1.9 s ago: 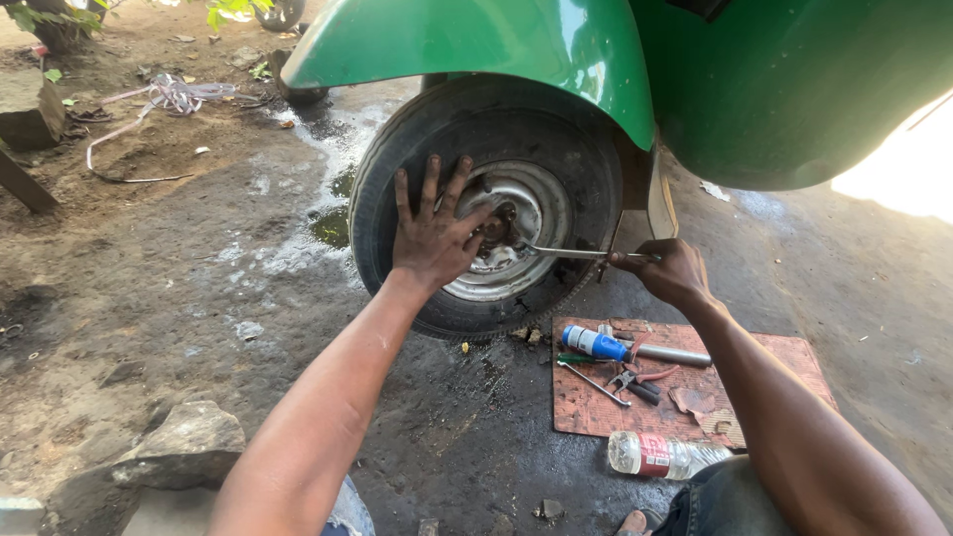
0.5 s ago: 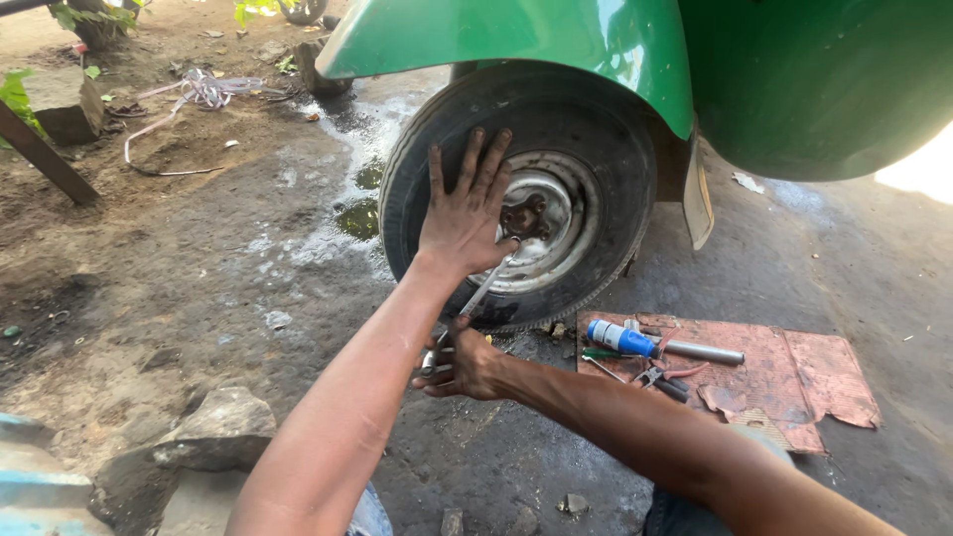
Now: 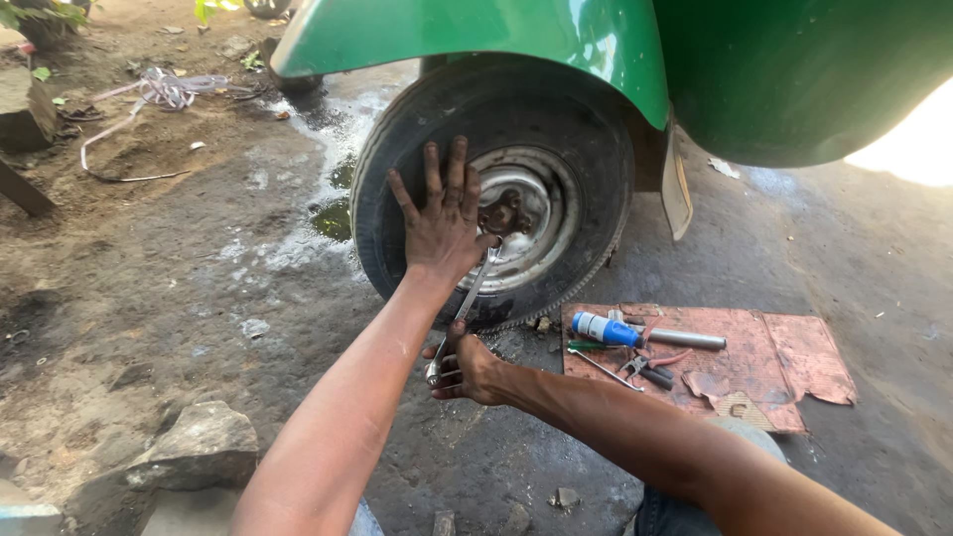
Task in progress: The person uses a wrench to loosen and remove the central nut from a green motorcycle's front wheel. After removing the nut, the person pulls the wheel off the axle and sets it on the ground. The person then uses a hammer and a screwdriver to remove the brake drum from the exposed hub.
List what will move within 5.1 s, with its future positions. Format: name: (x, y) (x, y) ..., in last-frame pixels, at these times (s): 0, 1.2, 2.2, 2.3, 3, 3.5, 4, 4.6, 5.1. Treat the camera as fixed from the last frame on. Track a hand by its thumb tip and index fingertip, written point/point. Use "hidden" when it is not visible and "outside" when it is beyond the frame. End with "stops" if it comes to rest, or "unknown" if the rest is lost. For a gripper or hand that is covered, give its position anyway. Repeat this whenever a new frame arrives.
long silver ring wrench: (466, 307) (476, 311) (493, 304) (493, 304) (522, 311) (555, 285) (566, 263) (569, 276) (572, 287)
left hand: (498, 239)/(470, 165) (502, 238)/(482, 154) (498, 240)/(471, 153) (493, 243)/(480, 154) (483, 232)/(495, 153) (478, 241)/(512, 155) (494, 257)/(499, 151) (450, 183)/(413, 109) (445, 263)/(471, 237)
right hand: (457, 321)/(428, 358) (330, 425)/(332, 412) (370, 416)/(352, 408) (370, 416)/(352, 405) (354, 445)/(337, 420) (545, 369)/(549, 364) (588, 283)/(587, 286) (417, 190)/(407, 163) (561, 372)/(578, 362)

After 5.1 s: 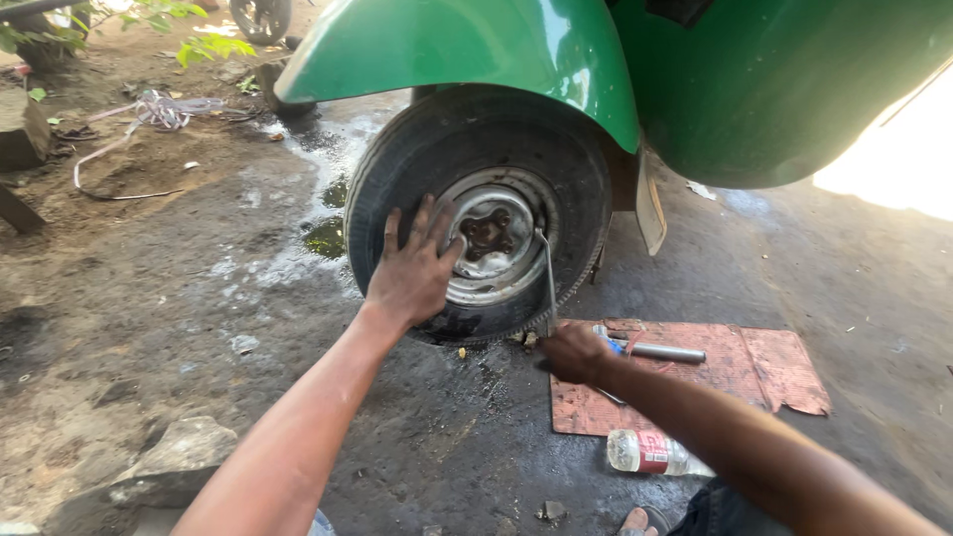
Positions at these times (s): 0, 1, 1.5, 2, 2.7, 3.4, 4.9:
long silver ring wrench: (551, 290) (593, 258) (578, 268) (577, 271) (567, 307) (560, 397) (560, 397)
left hand: (429, 267)/(453, 242) (483, 251)/(489, 239) (492, 256)/(488, 231) (486, 278)/(496, 227) (486, 262)/(480, 254) (472, 263)/(480, 255) (482, 254)/(470, 221)
right hand: (542, 372)/(558, 363) (637, 276)/(643, 287) (623, 279)/(633, 287) (617, 280)/(631, 287) (600, 300)/(617, 307) (505, 250)/(495, 241) (497, 223)/(510, 211)

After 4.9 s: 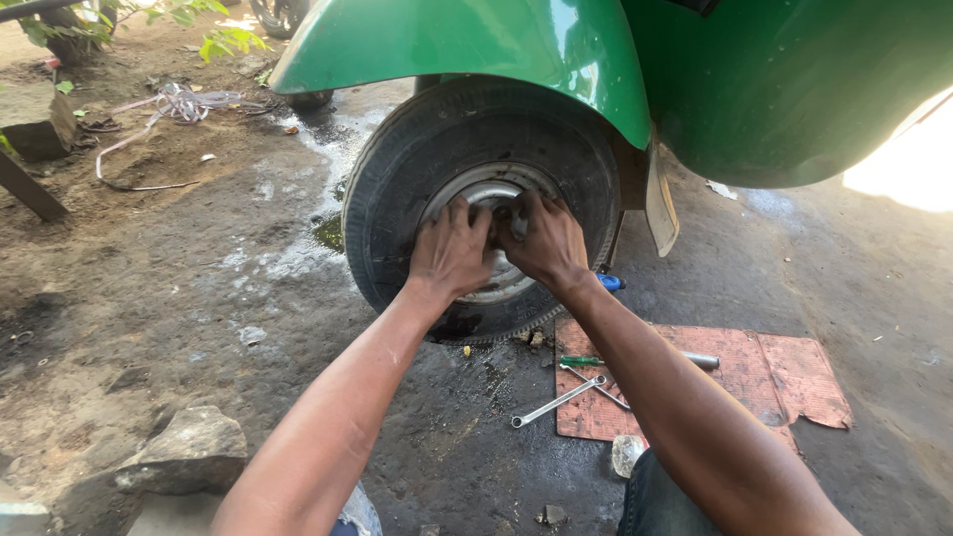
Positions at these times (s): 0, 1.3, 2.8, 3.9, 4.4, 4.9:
left hand: (485, 254)/(474, 218) (475, 224)/(473, 227) (376, 184)/(348, 197) (366, 172)/(345, 194) (477, 242)/(470, 224) (475, 230)/(474, 215)
right hand: (500, 221)/(515, 209) (546, 217)/(539, 222) (580, 224)/(644, 217) (513, 241)/(546, 234) (506, 229)/(523, 242) (509, 231)/(525, 226)

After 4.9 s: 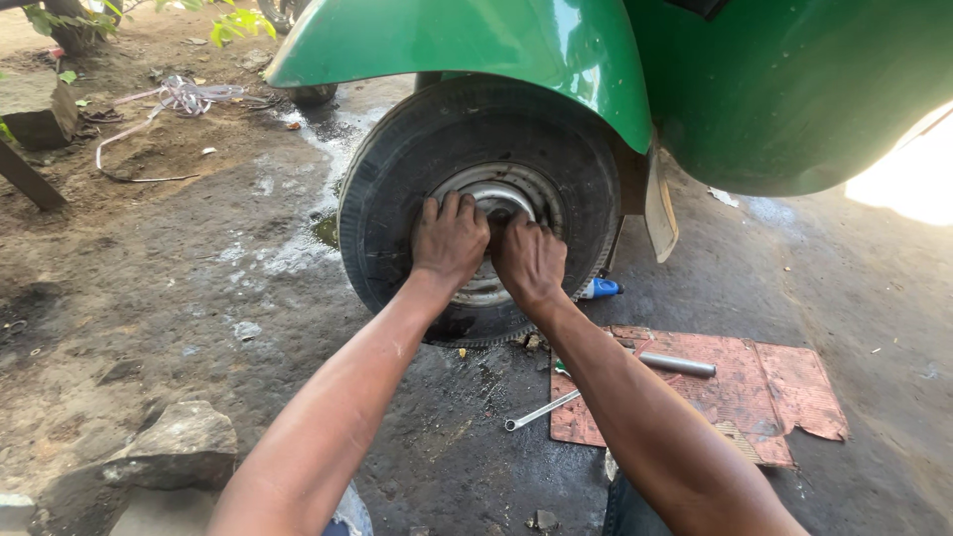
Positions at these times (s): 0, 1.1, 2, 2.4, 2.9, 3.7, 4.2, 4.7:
wheel with black tire and silver rim: (485, 225) (484, 226) (486, 229) (483, 229) (485, 233) (483, 229) (493, 260) (428, 325)
dark four-lobed metal plate: (494, 228) (619, 243) (577, 235) (584, 227) (630, 237) (618, 238) hidden hidden
left hand: (470, 231)/(469, 215) (381, 184)/(316, 174) (394, 199)/(353, 197) (384, 197)/(357, 193) (385, 199)/(362, 196) (380, 197)/(363, 194) (398, 237)/(364, 216) (337, 300)/(312, 265)
right hand: (504, 233)/(520, 228) (604, 240)/(614, 229) (556, 238)/(591, 246) (570, 232)/(592, 242) (646, 212)/(630, 241) (618, 202)/(583, 220) (631, 240)/(588, 256) (572, 318)/(541, 352)

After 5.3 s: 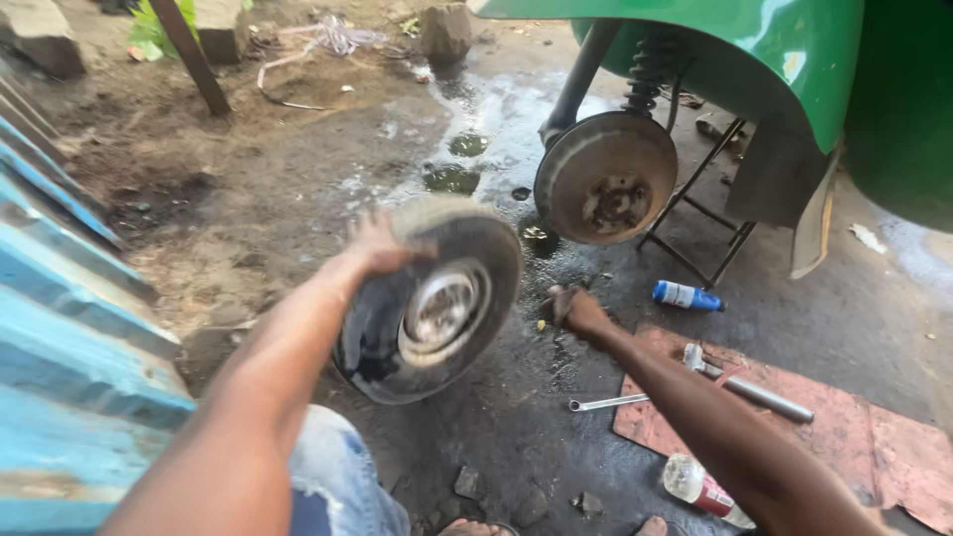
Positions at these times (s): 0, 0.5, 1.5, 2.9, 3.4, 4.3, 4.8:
wheel with black tire and silver rim: (432, 304) (413, 305) (388, 306) stops
dark four-lobed metal plate: (557, 305) (529, 304) (443, 292) (401, 291) stops
left hand: (437, 234)/(380, 189) (345, 275)/(294, 279) (384, 306)/(378, 288) (369, 293)/(367, 280) (445, 285)/(448, 271) (639, 300)/(634, 283) (610, 300)/(599, 290)
right hand: (554, 291)/(553, 311) (509, 292)/(532, 297) (451, 293)/(460, 295) (440, 279)/(444, 284) (549, 303)/(554, 298) (709, 353)/(709, 352) (708, 356)/(709, 352)

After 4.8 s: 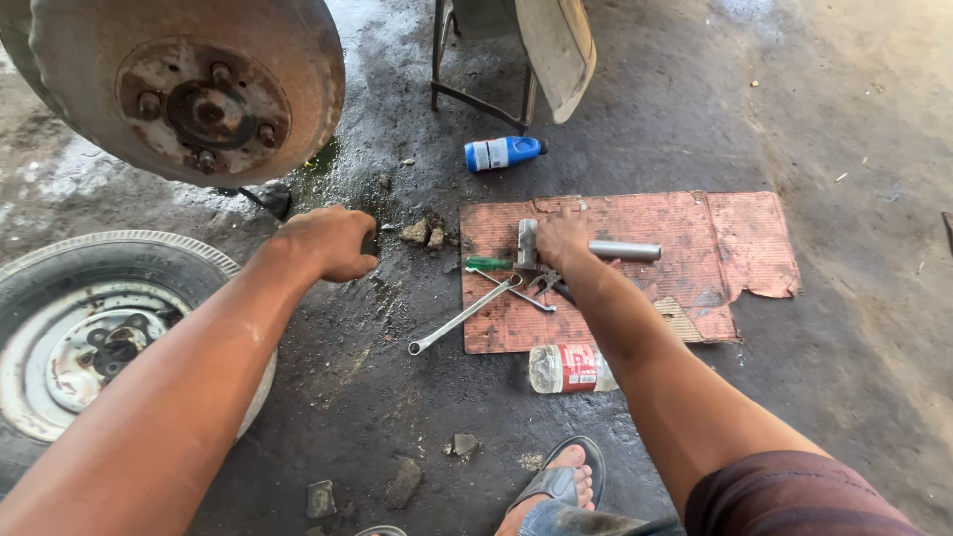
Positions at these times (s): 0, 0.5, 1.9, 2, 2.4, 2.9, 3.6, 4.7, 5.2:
steel hammer: (590, 247) (587, 242) (152, 140) (7, 189) (72, 194) (244, 283) (344, 134) (299, 110) (309, 103)
rusty round brake drum: (191, 77) (191, 77) (191, 77) (191, 77) (191, 77) (191, 77) (191, 77) (193, 127) (202, 133)
red-handled pliers: (551, 278) (561, 288) outside outside outside outside outside hidden hidden
left hand: (368, 264)/(358, 249) (377, 263)/(372, 238) (55, 315)/(42, 269) (57, 311)/(51, 271) (64, 302)/(54, 268) (6, 308)/(18, 277) (36, 274)/(44, 238) (1, 122)/(173, 172) (60, 119)/(205, 126)
right hand: (542, 235)/(545, 226) (552, 253)/(551, 230) (61, 178)/(43, 93) outside outside (177, 278)/(222, 267) (248, 134)/(309, 117) (210, 95)/(232, 66) (224, 97)/(244, 48)

